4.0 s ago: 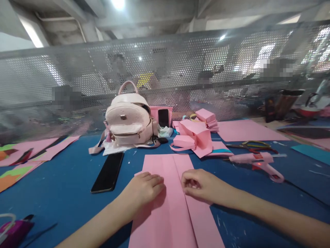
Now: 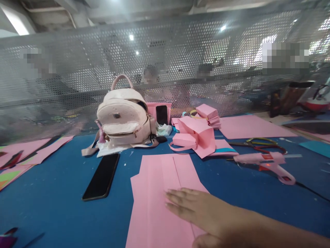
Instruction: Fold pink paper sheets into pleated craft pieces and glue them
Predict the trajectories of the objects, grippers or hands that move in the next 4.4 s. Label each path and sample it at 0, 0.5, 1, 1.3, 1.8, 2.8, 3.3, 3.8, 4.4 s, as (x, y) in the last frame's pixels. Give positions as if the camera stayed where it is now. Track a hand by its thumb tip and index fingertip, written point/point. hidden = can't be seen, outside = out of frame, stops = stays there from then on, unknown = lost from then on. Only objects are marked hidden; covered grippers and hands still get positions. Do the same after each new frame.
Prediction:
folded pink paper sheet: (165, 203) (164, 204) (166, 204) (166, 214) (165, 212) (162, 228) (162, 230) (158, 223) (156, 212)
right hand: outside/(167, 206) (173, 195)/(164, 166) (171, 179)/(168, 159) (176, 173)/(169, 156) (174, 177)/(170, 154) (169, 199)/(182, 196) (169, 200)/(179, 198) (167, 198)/(183, 210) (167, 188)/(185, 196)

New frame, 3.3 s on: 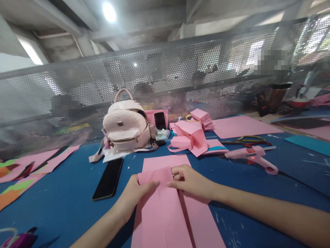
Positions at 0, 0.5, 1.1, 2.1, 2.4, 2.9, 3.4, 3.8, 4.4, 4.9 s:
folded pink paper sheet: (161, 210) (158, 205) (156, 198) (147, 180) (149, 177) (141, 169) (139, 160) (149, 158) (160, 183) (159, 194)
left hand: (161, 179)/(162, 177) (149, 166)/(149, 164) (150, 167)/(150, 166) (139, 158)/(137, 156) (154, 172)/(149, 166) (151, 170)/(146, 164) (154, 173)/(151, 169) (159, 178)/(157, 172) (150, 200)/(151, 184) (153, 210)/(158, 175)
right hand: (166, 187)/(174, 186) (163, 184)/(178, 195) (164, 179)/(180, 185) (163, 189)/(181, 186) (164, 178)/(179, 181) (164, 178)/(169, 190) (164, 180)/(175, 187) (167, 172)/(175, 184) (189, 140)/(191, 147) (173, 174)/(169, 175)

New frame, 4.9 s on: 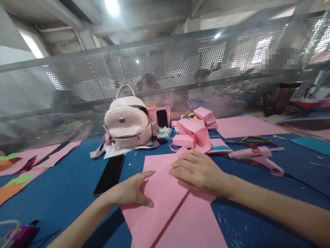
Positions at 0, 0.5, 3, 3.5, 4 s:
folded pink paper sheet: (161, 193) (163, 193) (161, 186) (164, 182) (163, 188)
left hand: (155, 208)/(160, 173) (144, 194)/(164, 173) unknown
right hand: (177, 173)/(172, 173) (176, 202)/(173, 201) (191, 210)/(174, 196) (190, 192)/(176, 183) (204, 207)/(200, 214)

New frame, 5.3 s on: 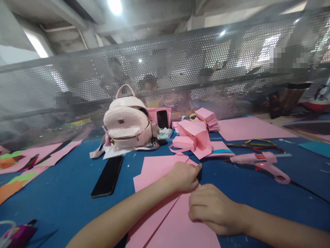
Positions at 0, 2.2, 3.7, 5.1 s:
folded pink paper sheet: (160, 196) (161, 198) (167, 194) (190, 213)
left hand: (195, 179)/(199, 170) outside/(170, 223) (153, 193)/(164, 172) (169, 209)/(159, 209)
right hand: (198, 212)/(195, 223) (197, 208)/(196, 222) (201, 212)/(200, 226) (190, 197)/(189, 198)

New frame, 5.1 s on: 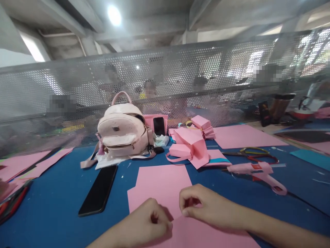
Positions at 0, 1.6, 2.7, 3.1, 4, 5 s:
folded pink paper sheet: (188, 234) (164, 233) (182, 230) (175, 225) (187, 216) (184, 247)
left hand: (165, 230)/(154, 231) (140, 228)/(132, 233) (169, 219)/(167, 228) (153, 206)/(152, 215) (144, 187)/(141, 194) (169, 222)/(173, 224)
right hand: (188, 214)/(187, 215) (188, 210)/(188, 210) (186, 196)/(194, 198) (195, 185)/(197, 189) (191, 186)/(200, 190) (184, 220)/(180, 224)

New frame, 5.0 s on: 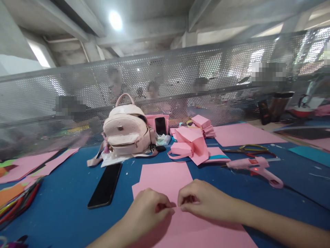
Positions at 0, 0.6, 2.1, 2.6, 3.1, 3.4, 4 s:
folded pink paper sheet: (186, 231) (161, 197) (180, 204) (180, 199) (181, 214) (182, 234) (168, 215)
left hand: (172, 210)/(175, 213) (154, 179)/(151, 188) (154, 181)/(147, 191) (139, 179)/(132, 184) (142, 172)/(144, 173) (174, 223)/(185, 222) (161, 193)/(158, 203)
right hand: (185, 209)/(181, 212) (192, 166)/(195, 171) (188, 178)/(193, 184) (189, 171)/(195, 176) (190, 185)/(193, 190) (188, 219)/(186, 225) (188, 182)/(193, 187)

